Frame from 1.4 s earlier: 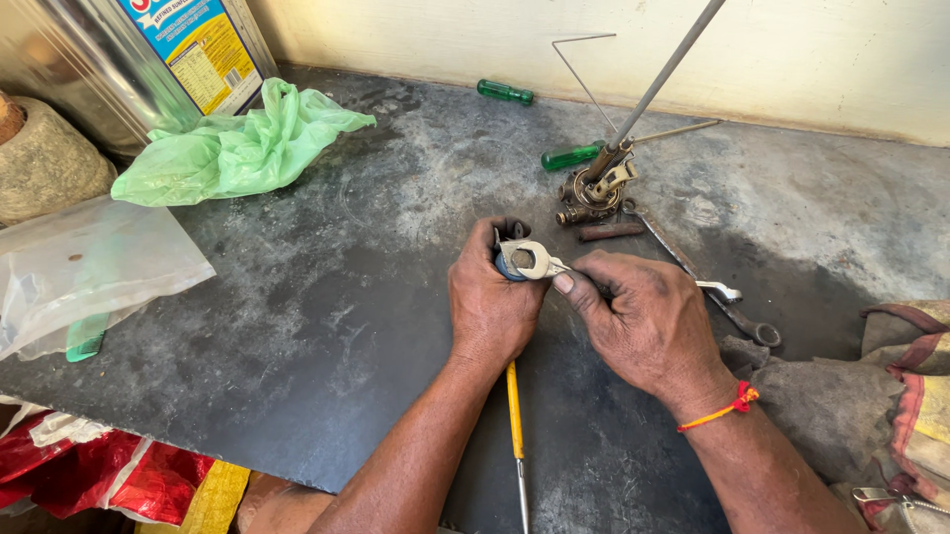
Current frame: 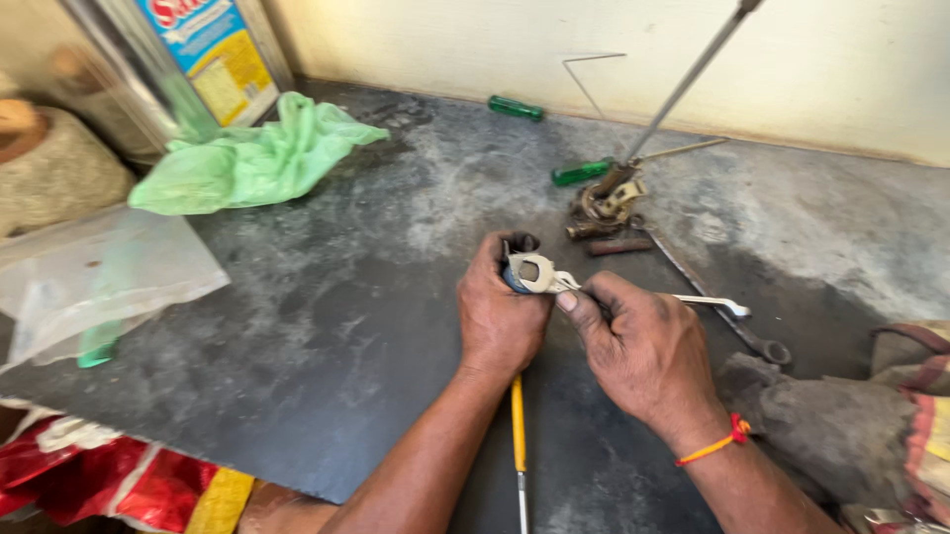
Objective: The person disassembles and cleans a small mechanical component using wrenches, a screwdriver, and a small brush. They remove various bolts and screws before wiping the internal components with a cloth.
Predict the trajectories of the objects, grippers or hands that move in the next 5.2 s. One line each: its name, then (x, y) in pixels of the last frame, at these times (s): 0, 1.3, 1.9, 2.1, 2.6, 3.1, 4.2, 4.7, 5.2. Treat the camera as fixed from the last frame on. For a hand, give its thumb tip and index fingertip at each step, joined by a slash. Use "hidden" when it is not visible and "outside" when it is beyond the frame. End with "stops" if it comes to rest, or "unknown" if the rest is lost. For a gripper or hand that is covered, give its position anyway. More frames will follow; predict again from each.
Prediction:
small blue and metal solenoid valve: (518, 267) (511, 256) stops
silver open-end wrench: (573, 288) (578, 311) (575, 310) (575, 312) (594, 294) (580, 279) (558, 295) (568, 307) (581, 279)
right hand: (558, 288)/(588, 302) (565, 321)/(585, 308) (567, 327)/(586, 292) (566, 328)/(588, 294) (575, 304)/(597, 294) (585, 284)/(582, 253) (553, 306)/(563, 306) (570, 325)/(558, 330) (597, 293)/(592, 271)

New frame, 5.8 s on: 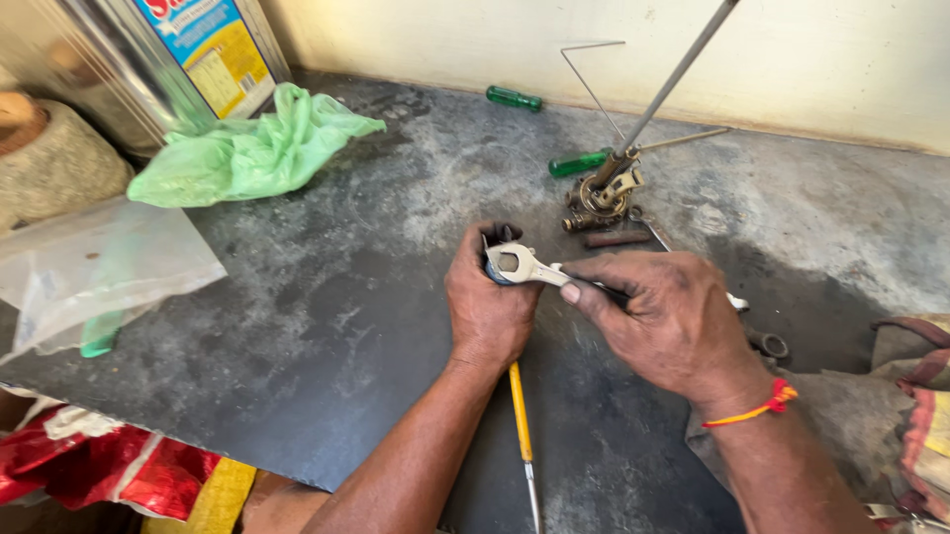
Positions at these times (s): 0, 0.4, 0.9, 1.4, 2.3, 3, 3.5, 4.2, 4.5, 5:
small blue and metal solenoid valve: (502, 255) (498, 257) (500, 255) (510, 261) (492, 262) (491, 261) (501, 263) (524, 261) (523, 264) (517, 265)
silver open-end wrench: (564, 279) (564, 283) (550, 284) (573, 297) (582, 307) (579, 332) stops
short rusty metal file: (616, 239) (616, 239) (616, 239) (616, 239) (616, 239) (616, 239) (616, 239) (605, 234) (573, 231) (571, 246)
right hand: (564, 290)/(569, 265) (561, 297)/(590, 305) (552, 291)/(582, 298) (557, 310)/(597, 309) (572, 321)/(582, 302) (585, 300)/(604, 293) (609, 279)/(610, 225) (605, 250)/(602, 226) (577, 237)/(566, 217) (581, 255)/(569, 228)

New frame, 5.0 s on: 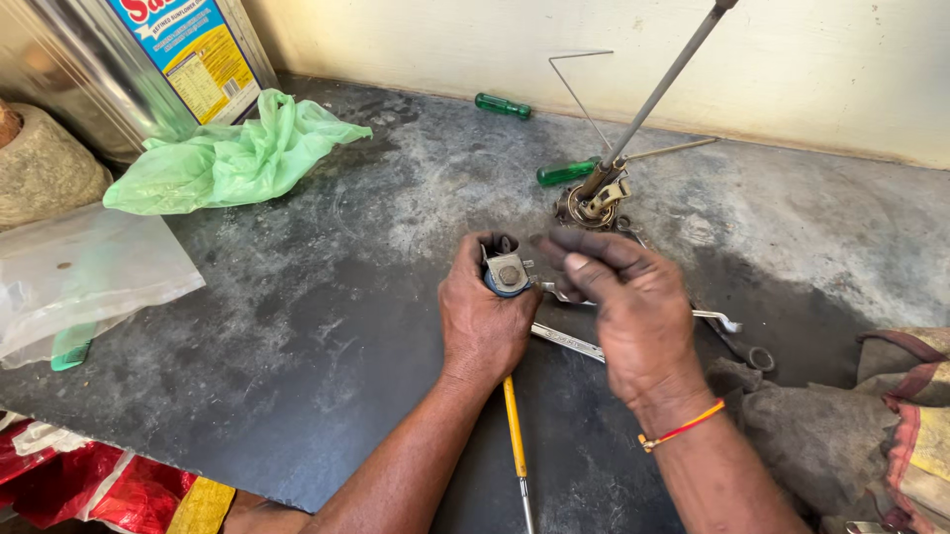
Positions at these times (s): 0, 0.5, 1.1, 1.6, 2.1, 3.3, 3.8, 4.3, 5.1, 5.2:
short rusty metal file: (561, 254) (534, 284) (532, 286) (533, 287) (524, 296) (522, 305) (523, 283) (532, 309) (520, 301) (530, 310)
left hand: (536, 282)/(505, 244) (530, 258)/(506, 244) (530, 262)/(506, 245) (531, 264)/(507, 245) (520, 258)/(501, 245) (520, 264)/(504, 244) (524, 264)/(503, 249) (516, 263)/(502, 242) stops
right hand: (571, 262)/(559, 235) (526, 289)/(518, 260) (520, 292)/(516, 263) (516, 285)/(518, 263) (506, 290)/(505, 265) (508, 299)/(507, 271) (514, 292)/(513, 267) (506, 296)/(502, 269) (507, 296)/(503, 269) (503, 286)/(502, 266)

